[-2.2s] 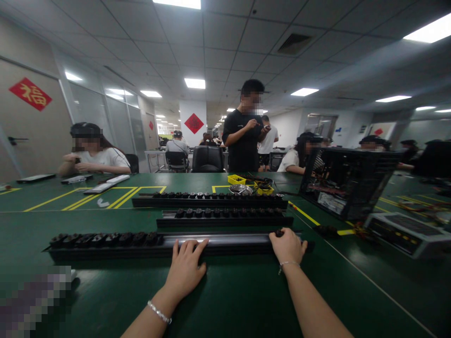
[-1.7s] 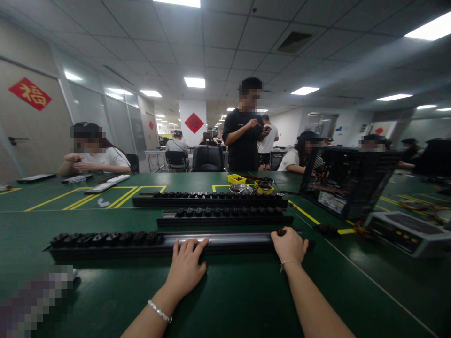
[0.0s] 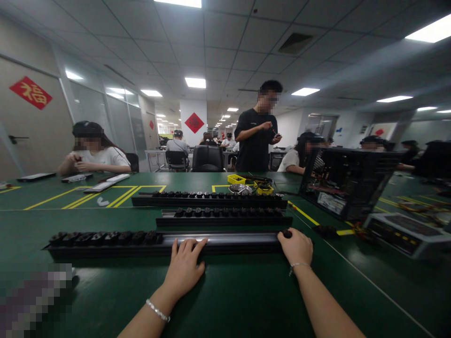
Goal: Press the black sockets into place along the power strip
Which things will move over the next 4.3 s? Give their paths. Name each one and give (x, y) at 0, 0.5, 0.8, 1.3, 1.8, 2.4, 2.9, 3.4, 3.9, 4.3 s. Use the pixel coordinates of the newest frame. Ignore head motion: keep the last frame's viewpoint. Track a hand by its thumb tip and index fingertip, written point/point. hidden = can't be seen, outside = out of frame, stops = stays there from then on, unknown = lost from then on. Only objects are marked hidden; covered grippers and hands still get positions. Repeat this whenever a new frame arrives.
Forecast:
black socket module: (288, 234) (291, 233) (294, 233) (297, 234) (300, 234) (302, 233) (304, 234) (306, 234) (310, 233) (317, 233)
right hand: (282, 233)/(286, 233) (286, 233)/(290, 233) (289, 232)/(292, 232) (291, 231)/(295, 232) (294, 231)/(299, 231) (296, 232)/(301, 231) (298, 231)/(302, 231) (299, 231)/(304, 231) (303, 231)/(308, 231) (310, 231)/(316, 231)

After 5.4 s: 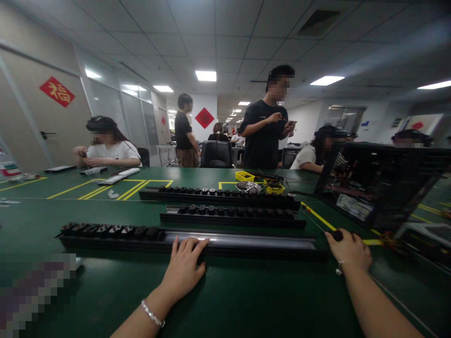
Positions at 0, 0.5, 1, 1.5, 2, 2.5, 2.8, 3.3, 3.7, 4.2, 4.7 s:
black socket module: (161, 234) (161, 234) (166, 235) (167, 235) (168, 235) (168, 235) (169, 235) (172, 235) (173, 235) stops
left hand: (199, 262)/(209, 240) (167, 236)/(160, 225) (167, 235)/(165, 227) (169, 235)/(170, 229) (171, 236)/(172, 230) (170, 236)/(171, 230) (172, 236)/(173, 230) (174, 236)/(174, 229) (177, 237)/(176, 228) stops
right hand: (329, 232)/(339, 230) (311, 234)/(312, 224) (284, 242)/(283, 234) stops

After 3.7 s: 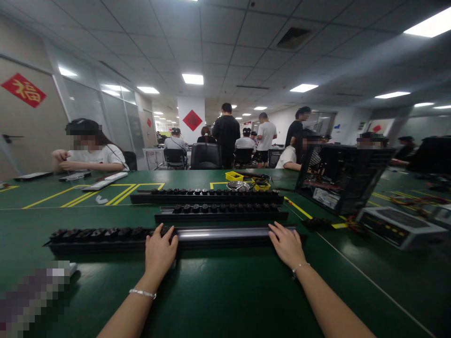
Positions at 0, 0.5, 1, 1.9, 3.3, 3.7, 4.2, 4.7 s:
black socket module: (170, 233) (171, 233) (172, 233) (174, 232) (177, 232) (178, 232) (179, 232) (182, 231)
left hand: (173, 235)/(172, 228) (175, 235)/(173, 227) (176, 235)/(174, 227) (179, 236)/(177, 227) (180, 237)/(172, 229) stops

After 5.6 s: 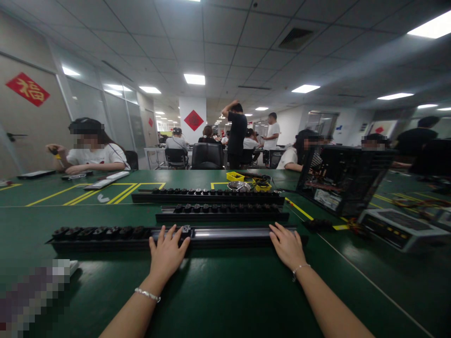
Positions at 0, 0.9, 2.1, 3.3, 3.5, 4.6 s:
black socket module: (186, 231) (189, 231) (190, 231) (197, 231) (198, 231) (203, 231)
left hand: (186, 238)/(182, 228) (191, 241)/(184, 229) (190, 242)/(185, 231) (193, 244)/(192, 234) (194, 246)/(193, 236) (197, 251)/(199, 235)

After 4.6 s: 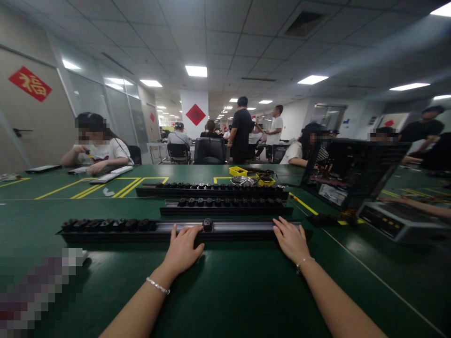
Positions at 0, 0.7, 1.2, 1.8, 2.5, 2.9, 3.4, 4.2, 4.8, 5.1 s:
black socket module: (207, 224) (211, 224) (214, 223) (215, 224) (222, 224) (225, 224) (228, 222) (234, 222) (238, 222) (238, 222)
right hand: (274, 226)/(273, 221) (225, 232)/(226, 219) (210, 224)/(214, 218) (212, 224)/(217, 219) (220, 224)/(222, 225) (223, 224)/(225, 225) (226, 224)/(229, 225) (232, 223)/(234, 224) (235, 223)/(238, 224) (234, 223)/(238, 224)

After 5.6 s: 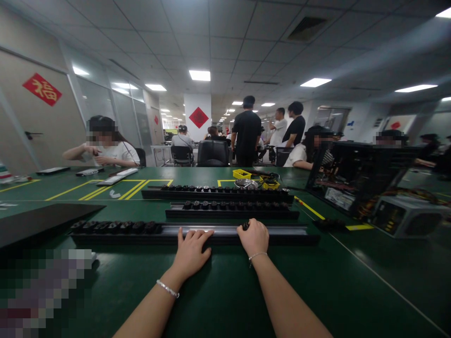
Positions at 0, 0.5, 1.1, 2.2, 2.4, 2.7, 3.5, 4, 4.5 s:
black socket module: (246, 226) (247, 226) (249, 226) (249, 226) (250, 226) (251, 226) (257, 226) (261, 225) (262, 225)
right hand: (243, 226)/(247, 228) (245, 226)/(248, 228) (246, 226)/(249, 229) (247, 226)/(249, 226) (247, 225)/(250, 225) (249, 226)/(252, 223) (255, 226)/(257, 227) (258, 225)/(261, 228) (260, 225)/(262, 227)

